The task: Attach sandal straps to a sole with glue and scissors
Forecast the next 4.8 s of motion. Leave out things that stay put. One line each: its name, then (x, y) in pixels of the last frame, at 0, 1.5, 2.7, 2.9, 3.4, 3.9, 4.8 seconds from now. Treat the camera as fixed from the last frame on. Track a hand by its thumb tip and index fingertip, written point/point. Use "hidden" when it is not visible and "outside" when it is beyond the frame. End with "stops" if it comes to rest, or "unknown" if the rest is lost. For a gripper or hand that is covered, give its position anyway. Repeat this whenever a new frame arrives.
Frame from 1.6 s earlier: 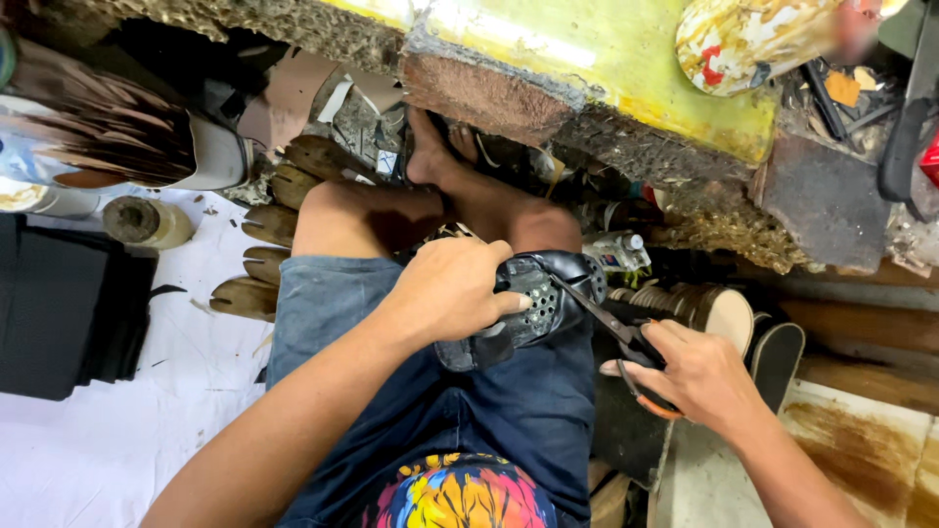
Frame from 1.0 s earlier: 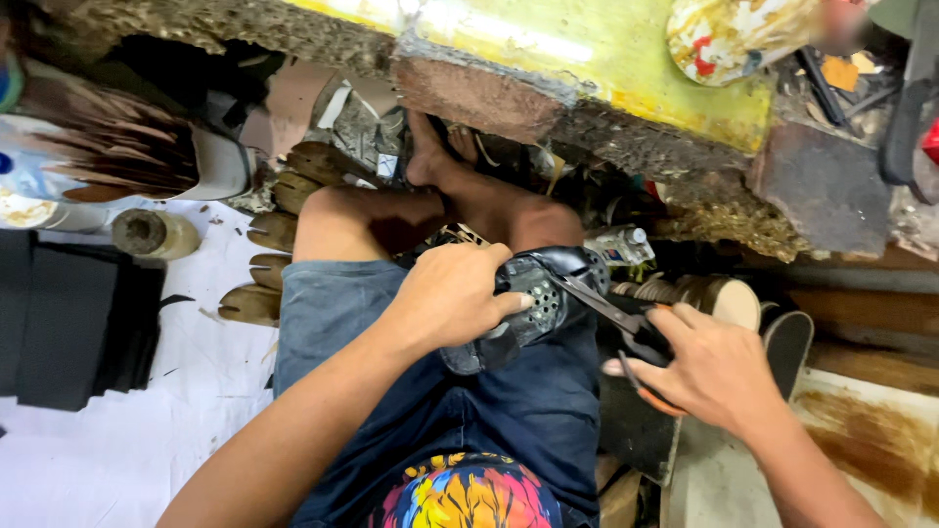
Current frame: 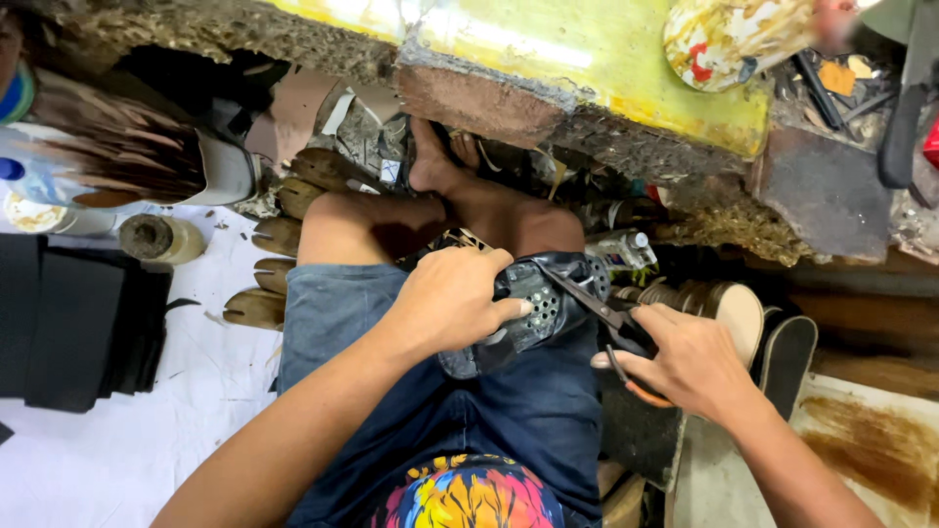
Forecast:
black sandal with perforated sole: (534, 308) (534, 315) (528, 295) (535, 293) (563, 288) (556, 290) (487, 287)
scissors with orange and black handles: (615, 323) (542, 402) (539, 383) (551, 393) (580, 352) (619, 368) (565, 275)
left hand: (524, 303)/(507, 260) (476, 299)/(480, 292) (466, 302)/(471, 285) (464, 299)/(481, 267) (521, 330)/(512, 265) (506, 319)/(503, 260) (466, 287)/(466, 220)
right hand: (611, 362)/(639, 323) (548, 418)/(502, 434) (570, 379)/(525, 421) (572, 416)/(535, 419) (551, 392)/(595, 350) (587, 399)/(613, 372) (545, 297)/(562, 276)

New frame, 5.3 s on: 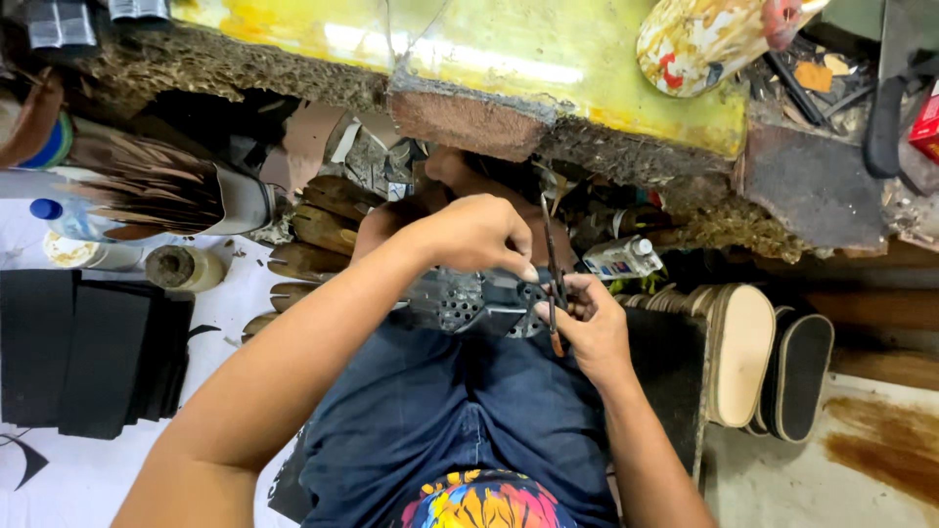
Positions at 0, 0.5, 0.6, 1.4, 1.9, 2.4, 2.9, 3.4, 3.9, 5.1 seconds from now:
black sandal with perforated sole: (472, 301) (474, 302) (475, 303) (471, 306) (472, 327) (472, 336) (488, 338) (494, 339) (491, 321) (472, 325)
scissors with orange and black handles: (555, 282) (603, 349) (597, 338) (557, 284) (566, 318) (574, 361) (599, 359) (594, 349) (637, 275) (553, 369)
left hand: (537, 269)/(526, 261) (535, 250)/(517, 260) (539, 252)/(523, 259) (521, 283)/(518, 271) (517, 291)/(510, 289) (519, 313)/(512, 308) (534, 314)/(527, 307) (543, 314)/(534, 307) (540, 278)/(532, 271) (466, 292)/(462, 293)
right hand: (542, 303)/(558, 287) (583, 384)/(615, 343) (580, 377)/(617, 337) (536, 310)/(551, 291) (555, 351)/(570, 329) (603, 374)/(578, 400) (622, 368)/(605, 392) (610, 354)/(599, 380) (593, 337)/(591, 300) (580, 380)/(571, 397)

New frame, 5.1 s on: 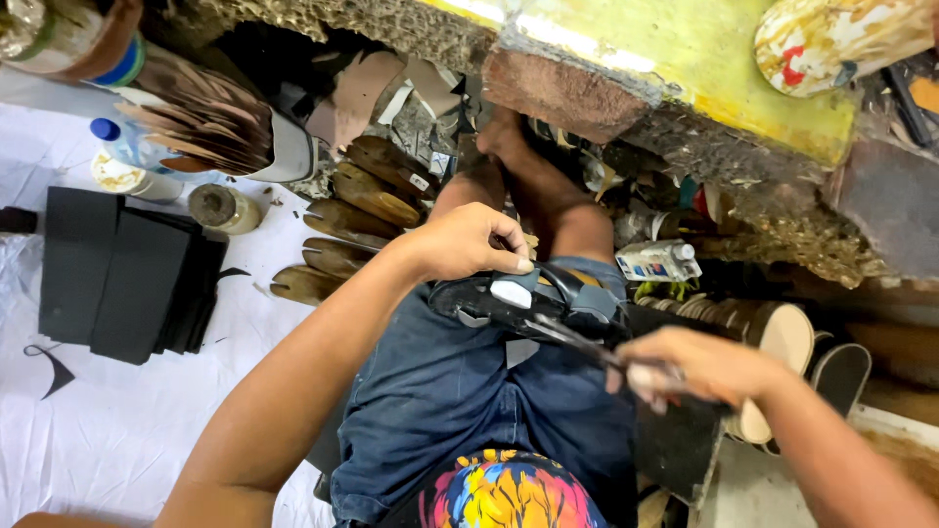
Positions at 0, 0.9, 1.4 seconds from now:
scissors with orange and black handles: (605, 358) (619, 318) (603, 299)
right hand: (635, 372)/(617, 388) (627, 314)/(631, 354) (608, 300)/(629, 340)

